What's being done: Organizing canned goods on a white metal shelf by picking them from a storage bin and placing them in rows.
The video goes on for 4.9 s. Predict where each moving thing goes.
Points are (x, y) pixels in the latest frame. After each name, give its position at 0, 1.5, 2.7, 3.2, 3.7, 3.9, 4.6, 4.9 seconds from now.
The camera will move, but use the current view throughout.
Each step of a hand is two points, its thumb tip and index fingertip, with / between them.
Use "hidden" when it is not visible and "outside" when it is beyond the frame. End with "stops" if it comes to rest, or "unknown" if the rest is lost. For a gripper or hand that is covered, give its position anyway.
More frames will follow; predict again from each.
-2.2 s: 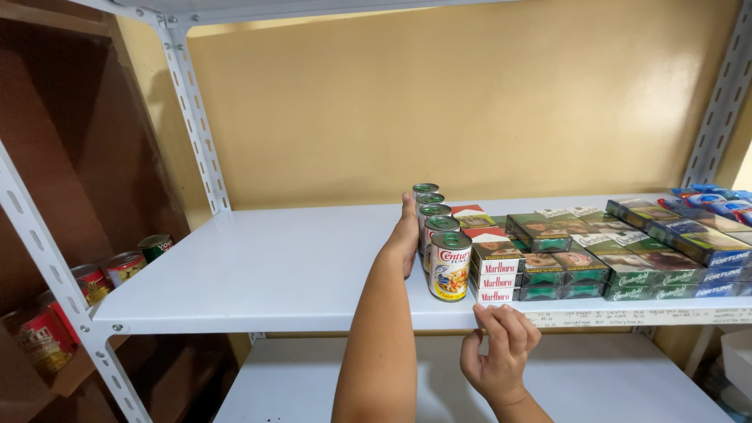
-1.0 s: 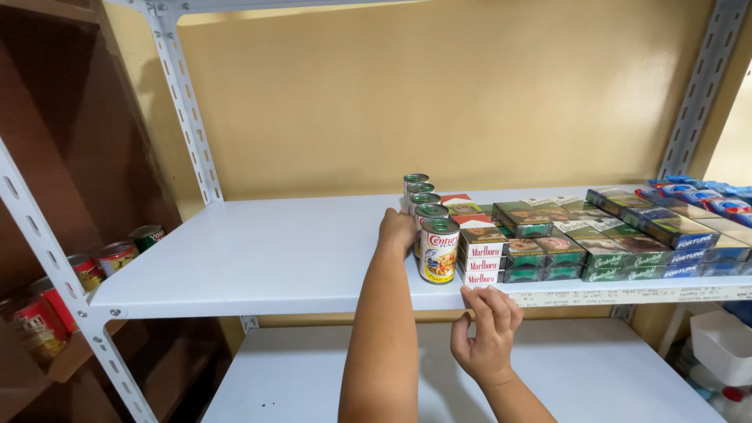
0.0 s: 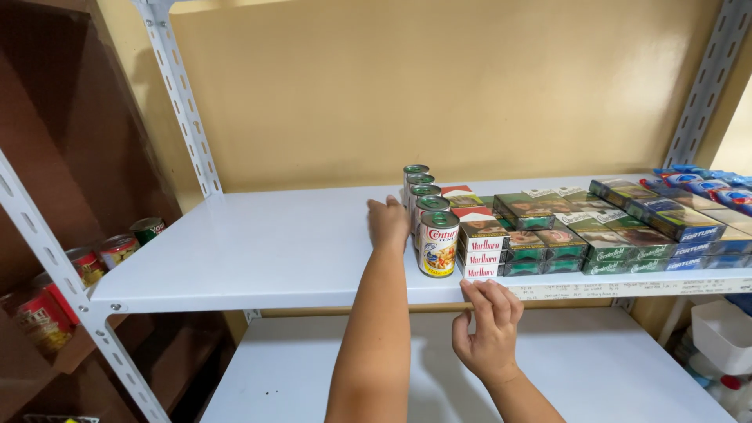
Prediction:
left hand: (392, 196)/(382, 202) outside outside outside outside outside outside outside
right hand: (470, 313)/(464, 283) outside outside outside outside outside outside outside

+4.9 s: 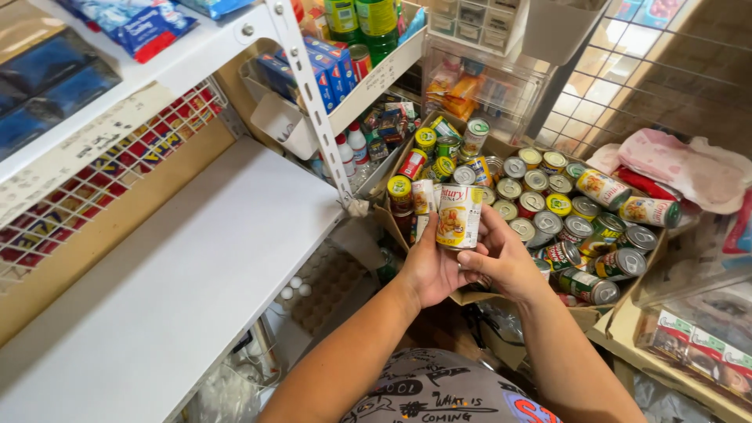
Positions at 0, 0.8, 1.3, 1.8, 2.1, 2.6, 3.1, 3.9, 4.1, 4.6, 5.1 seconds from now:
Century Tuna can with green lid: (458, 216) (342, 285) (213, 379) outside hidden hidden outside outside outside outside outside
left hand: (427, 211)/(477, 229) (317, 284)/(355, 282) (175, 394)/(216, 356) outside unknown
right hand: (461, 255)/(459, 203) (339, 334)/(341, 264) outside/(231, 360) outside unknown

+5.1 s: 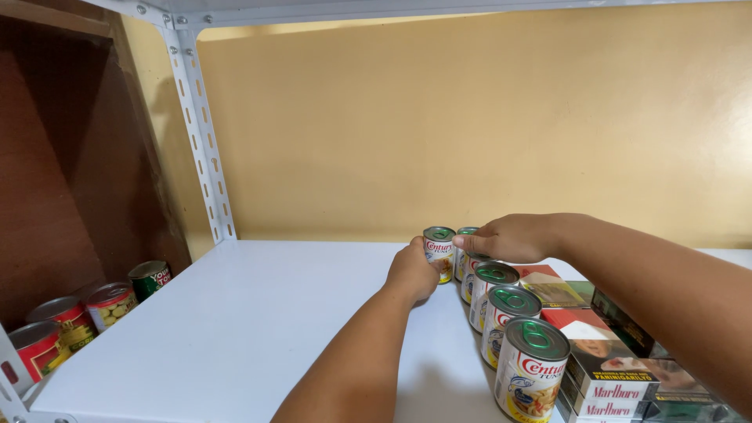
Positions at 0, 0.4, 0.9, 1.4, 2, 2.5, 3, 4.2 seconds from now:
left hand: (441, 263)/(428, 248) (439, 265)/(429, 248) (427, 259)/(407, 210) (512, 230)/(487, 157) unknown
right hand: (456, 239)/(476, 250) (454, 243)/(480, 259) (456, 245)/(468, 250) (550, 242)/(538, 191) unknown

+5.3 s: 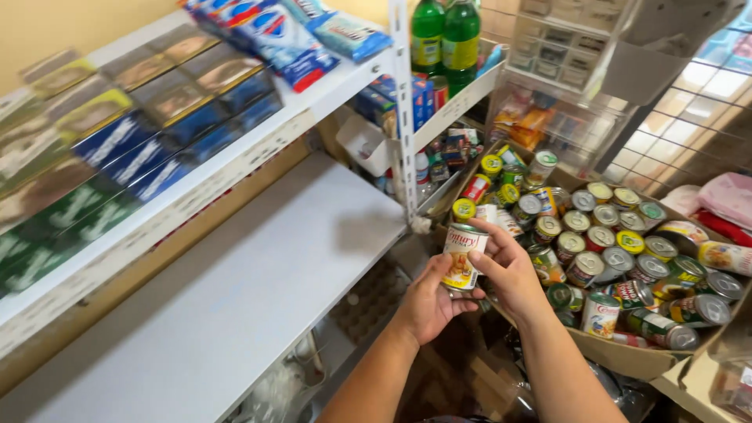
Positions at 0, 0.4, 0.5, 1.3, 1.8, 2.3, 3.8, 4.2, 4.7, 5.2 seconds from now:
Century Tuna can with green lid: (463, 256) (415, 293) (404, 307) outside outside outside outside outside outside outside
left hand: (440, 254)/(465, 257) (385, 292)/(424, 300) (377, 300)/(416, 309) outside outside outside outside outside outside unknown
right hand: (472, 253)/(465, 222) (430, 290)/(421, 263) (417, 304)/(412, 272) outside/(154, 413) outside outside outside outside outside outside

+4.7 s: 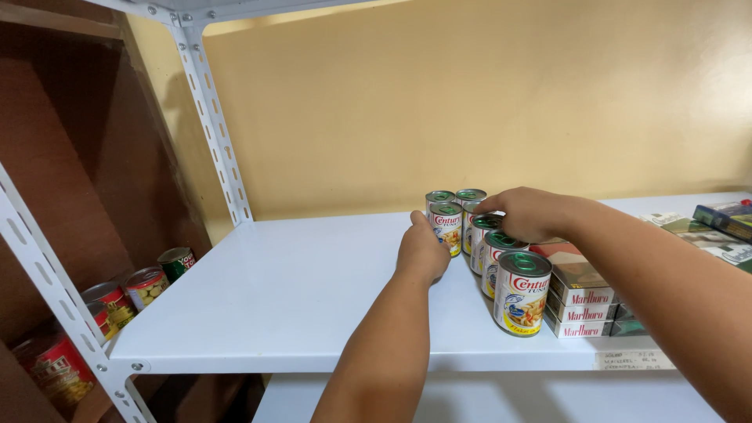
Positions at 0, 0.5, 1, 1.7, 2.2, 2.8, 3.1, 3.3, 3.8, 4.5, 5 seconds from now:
left hand: (445, 246)/(423, 228) (436, 205)/(425, 182) outside outside outside outside outside outside outside outside outside
right hand: (513, 224)/(475, 214) (536, 213)/(496, 196) outside unknown

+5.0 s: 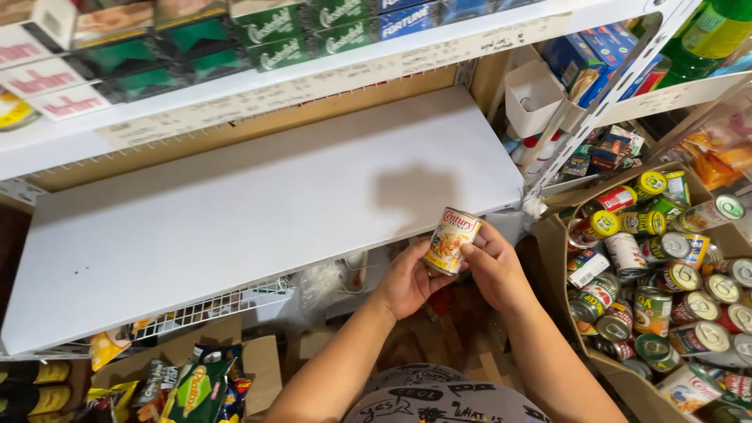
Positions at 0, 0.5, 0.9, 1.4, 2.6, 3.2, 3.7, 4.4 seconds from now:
Century Tuna can with green lid: (452, 242) (415, 257) (373, 266) (304, 296) (257, 303) (207, 293) outside outside
left hand: (425, 243)/(447, 237) (386, 259)/(413, 252) (341, 270)/(384, 270) (271, 317)/(318, 304) (222, 324)/(255, 297) (180, 331)/(208, 270) outside outside
right hand: (467, 244)/(456, 218) (424, 266)/(421, 226) (371, 287)/(377, 234) (296, 322)/(305, 256) (244, 322)/(258, 259) (193, 319)/(198, 239) outside outside

